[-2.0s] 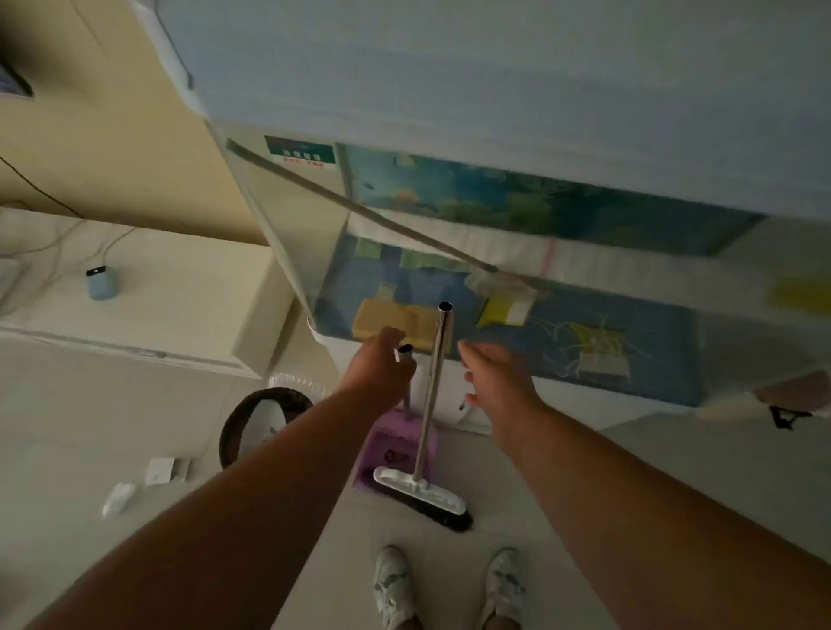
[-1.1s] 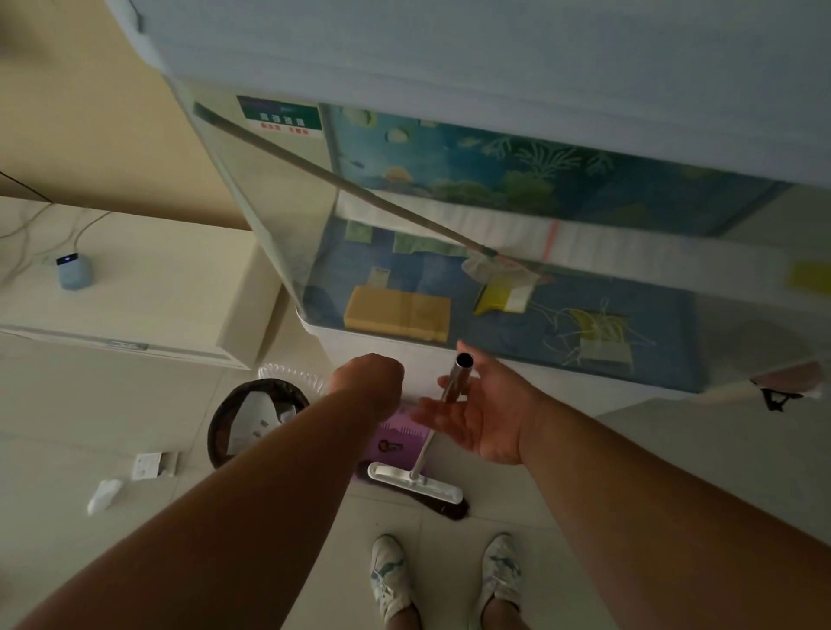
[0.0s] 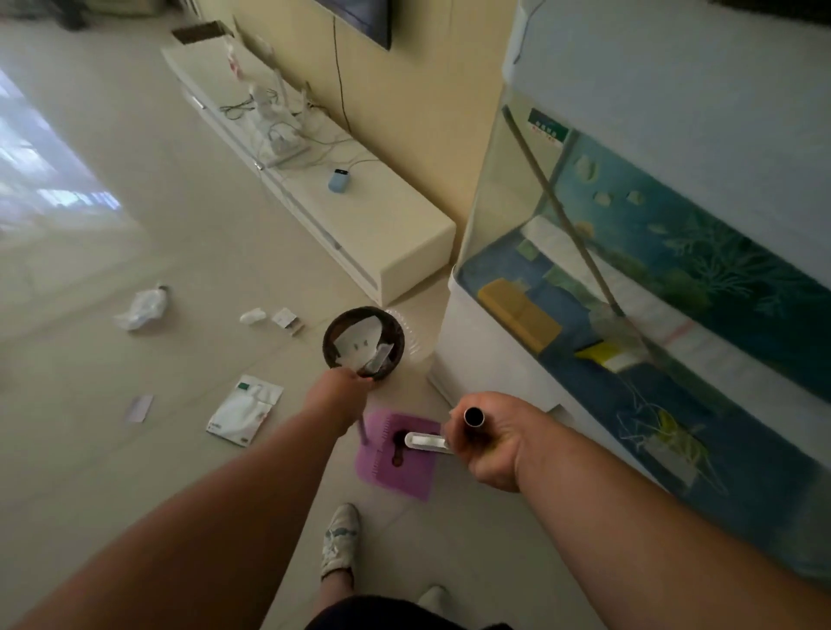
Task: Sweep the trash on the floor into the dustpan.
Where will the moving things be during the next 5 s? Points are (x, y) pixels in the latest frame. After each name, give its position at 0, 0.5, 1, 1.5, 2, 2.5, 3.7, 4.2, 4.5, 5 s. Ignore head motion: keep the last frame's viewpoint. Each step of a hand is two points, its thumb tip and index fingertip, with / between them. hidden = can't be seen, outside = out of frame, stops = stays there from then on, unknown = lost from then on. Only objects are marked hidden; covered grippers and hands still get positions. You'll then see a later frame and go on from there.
broom with white head and metal handle: (435, 443) (319, 478) (157, 478) (56, 412) (112, 363) (94, 375) outside outside (20, 293) outside
pink long-handled dustpan: (395, 453) (279, 500) (121, 527) (22, 495) (23, 463) (34, 453) outside outside outside outside
flat white packet with green label: (244, 409) (244, 409) (244, 409) (244, 409) (244, 409) (57, 396) outside outside outside outside
left hand: (363, 386)/(361, 398) (214, 437)/(219, 449) (8, 499)/(31, 510) outside outside outside outside outside outside outside
right hand: (449, 417)/(453, 414) (338, 456)/(337, 454) (172, 473)/(176, 473) (122, 440)/(114, 441) (158, 382)/(165, 386) (156, 394)/(144, 403) (51, 372)/(39, 382) (66, 301)/(55, 302) (79, 278)/(92, 287) (52, 307)/(39, 308)

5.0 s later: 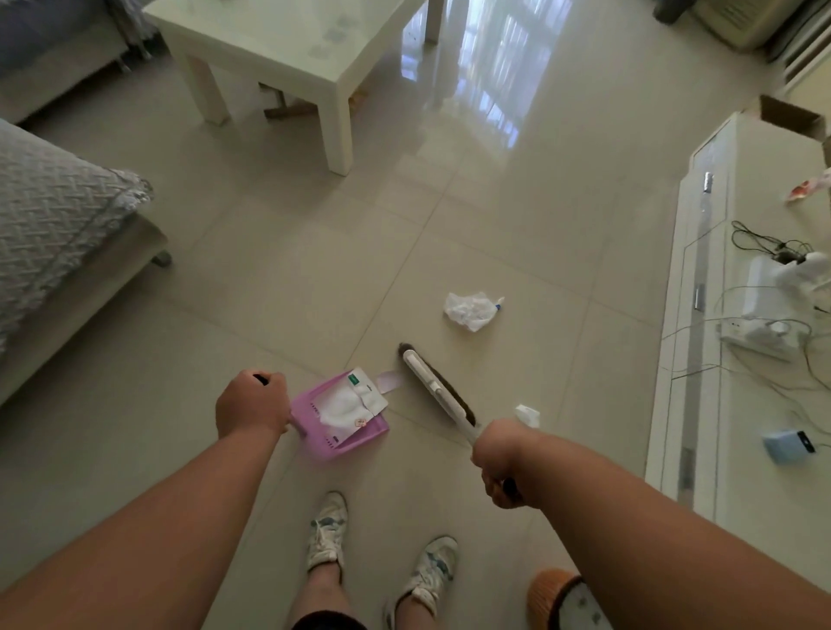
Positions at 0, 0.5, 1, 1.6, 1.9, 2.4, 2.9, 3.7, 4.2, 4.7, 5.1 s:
broom with white head and metal handle: (443, 394) (399, 401) (491, 355) (558, 249) (548, 231) (493, 229) (509, 228) (639, 286) (641, 308) (609, 262) (632, 276)
pink long-handled dustpan: (336, 416) (343, 406) (396, 363) (429, 270) (440, 244) (451, 230) (455, 227) (529, 251) (549, 272) stops
flat white packet with green label: (348, 405) (352, 405) (381, 370) (410, 321) (418, 323) (417, 322) (420, 317) (471, 343) (477, 357) stops
small pale pink paper slip: (388, 381) (398, 366) (418, 335) (454, 254) (462, 230) (464, 224) (465, 217) (552, 252) (572, 276) stops
crumpled white plastic bag: (473, 310) (473, 310) (473, 310) (473, 310) (473, 310) (469, 220) (474, 232) (556, 272) (574, 296) (558, 278) (564, 285)
small white tissue wad: (527, 416) (527, 416) (527, 416) (527, 416) (527, 416) (527, 416) (527, 416) (527, 416) (611, 308) hidden hidden
left hand: (274, 386)/(281, 401) (279, 383)/(287, 392) (321, 348)/(331, 360) (383, 244)/(386, 260) (403, 213)/(408, 226) (425, 206)/(430, 212) (422, 203)/(427, 209) (502, 215)/(506, 222) (528, 233)/(532, 242) (524, 237)/(528, 244) (522, 237)/(525, 244)
right hand: (492, 468)/(486, 467) (470, 454)/(465, 461) (572, 426)/(558, 429) (616, 311)/(603, 320) (587, 288)/(581, 279) (538, 275)/(528, 288) (564, 271)/(553, 283) (698, 354)/(682, 353) (664, 372)/(659, 369) (645, 331)/(634, 330) (684, 349)/(677, 352)

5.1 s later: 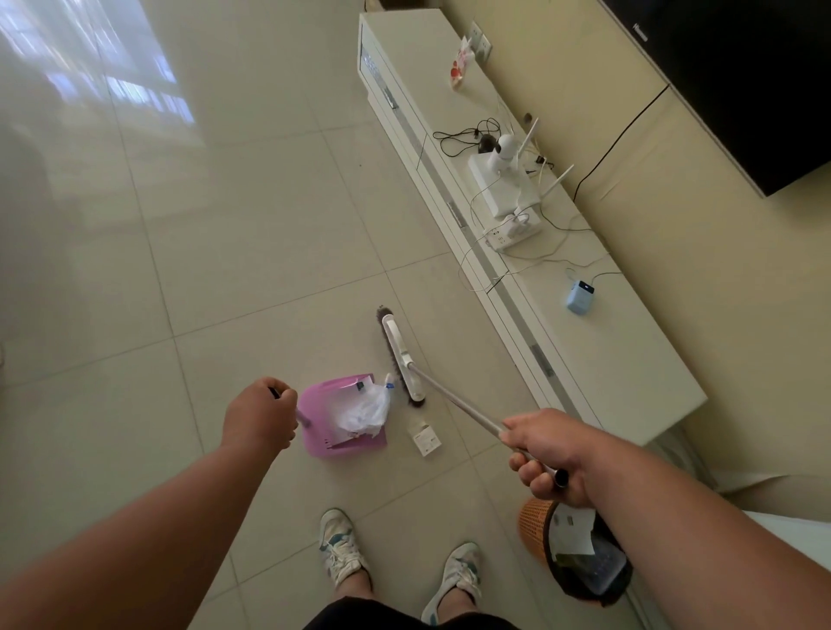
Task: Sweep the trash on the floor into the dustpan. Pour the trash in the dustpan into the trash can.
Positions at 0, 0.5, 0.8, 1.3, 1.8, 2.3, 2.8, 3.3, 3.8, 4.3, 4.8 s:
broom with white head and metal handle: (415, 369) (466, 410) (442, 420) (386, 403) (415, 401) (513, 419) (649, 580) outside outside outside outside
pink long-handled dustpan: (338, 417) (341, 422) (347, 422) (347, 421) (359, 420) (441, 423) (546, 543) outside outside outside outside
flat white packet with green label: (339, 416) (346, 421) (354, 421) hidden hidden hidden hidden hidden hidden outside outside
crumpled white plastic bag: (365, 409) (382, 420) (387, 421) (355, 416) (371, 416) (445, 417) (538, 522) outside outside outside outside
left hand: (280, 400)/(291, 403) (289, 407)/(300, 411) (299, 401)/(311, 406) (307, 400)/(316, 404) (318, 395)/(328, 398) (389, 392)/(398, 395) (492, 495)/(502, 502) outside outside outside outside
right hand: (510, 435)/(502, 418) (532, 464)/(524, 472) (492, 474)/(489, 480) (455, 455)/(444, 456) (481, 457)/(482, 465) (581, 514)/(579, 516) outside outside outside outside outside

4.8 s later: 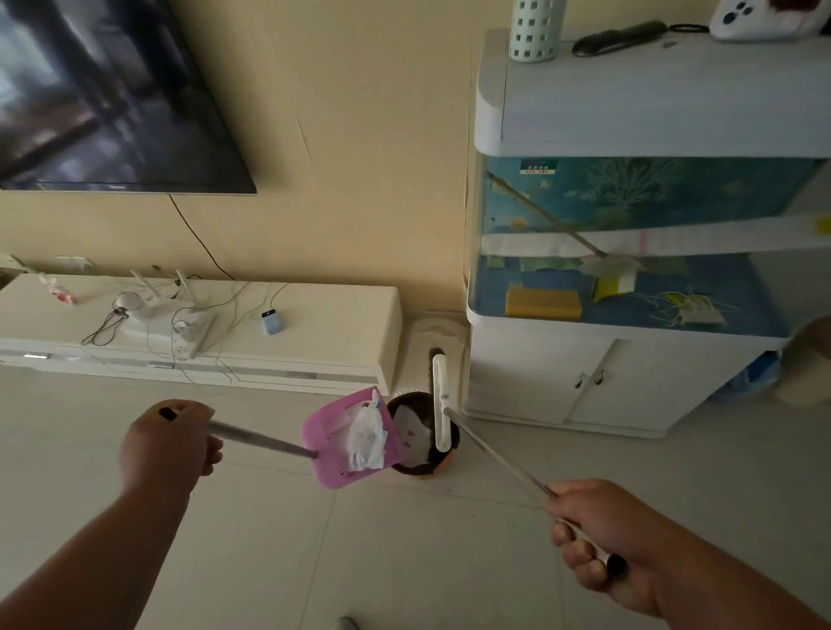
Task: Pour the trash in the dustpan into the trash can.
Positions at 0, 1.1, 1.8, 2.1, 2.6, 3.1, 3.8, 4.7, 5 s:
broom with white head and metal handle: (454, 417) (477, 411) (483, 416) (481, 415) (480, 416) (481, 420) (479, 425) (568, 488) (628, 510)
pink long-handled dustpan: (345, 439) (396, 381) (405, 379) (404, 366) (405, 387) (405, 397) (407, 393) (508, 423) (578, 437)
flat white packet with green label: (343, 434) hidden (416, 390) (416, 388) (414, 438) stops
crumpled white plastic bag: (366, 436) (409, 408) (430, 447) (430, 447) (430, 447) hidden hidden hidden hidden
left hand: (202, 417)/(210, 422) (362, 395)/(360, 409) (390, 447)/(381, 455) (384, 460)/(375, 466) (379, 499)/(370, 504) (381, 503)/(372, 512) (379, 451)/(373, 459) (461, 447)/(455, 457) (520, 442)/(513, 448)
right hand: (548, 505)/(535, 500) (563, 526)/(554, 520) (568, 536)/(548, 519) (566, 536)/(550, 528) (566, 529)/(549, 508) (568, 539)/(548, 522) (573, 596)/(565, 594) outside outside

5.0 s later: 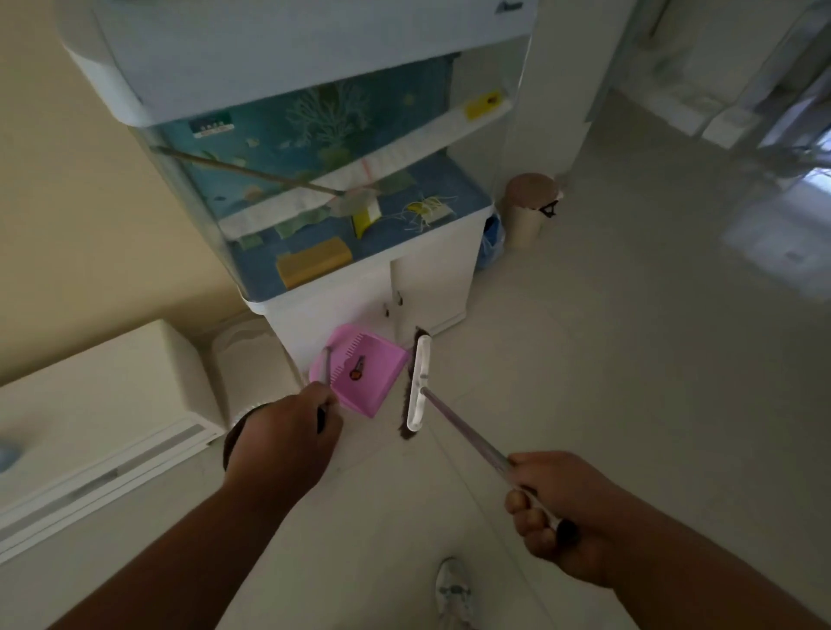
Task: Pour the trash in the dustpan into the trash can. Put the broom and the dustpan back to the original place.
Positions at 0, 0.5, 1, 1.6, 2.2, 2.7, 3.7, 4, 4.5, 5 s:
broom with white head and metal handle: (431, 396) (484, 377) (483, 348) (451, 305) (431, 302) (403, 308) (368, 292) (378, 279) stops
pink long-handled dustpan: (357, 370) (413, 359) (417, 352) (392, 331) (380, 328) (367, 324) (357, 312) stops
left hand: (328, 403)/(327, 411) (385, 340)/(385, 345) (384, 315)/(388, 320) (373, 299)/(372, 300) (354, 279)/(352, 274) (348, 271)/(345, 256) (332, 266)/(325, 259) (317, 262)/(307, 259) (310, 279)/(297, 278) (304, 281)/(291, 282)
right hand: (511, 477)/(506, 474) (530, 415)/(532, 413) (516, 369)/(516, 359) (481, 331)/(481, 323) (458, 321)/(456, 317) (430, 318)/(424, 315) (389, 262)/(378, 272) (376, 230)/(367, 238) (353, 223)/(345, 224) (359, 218)/(343, 224)

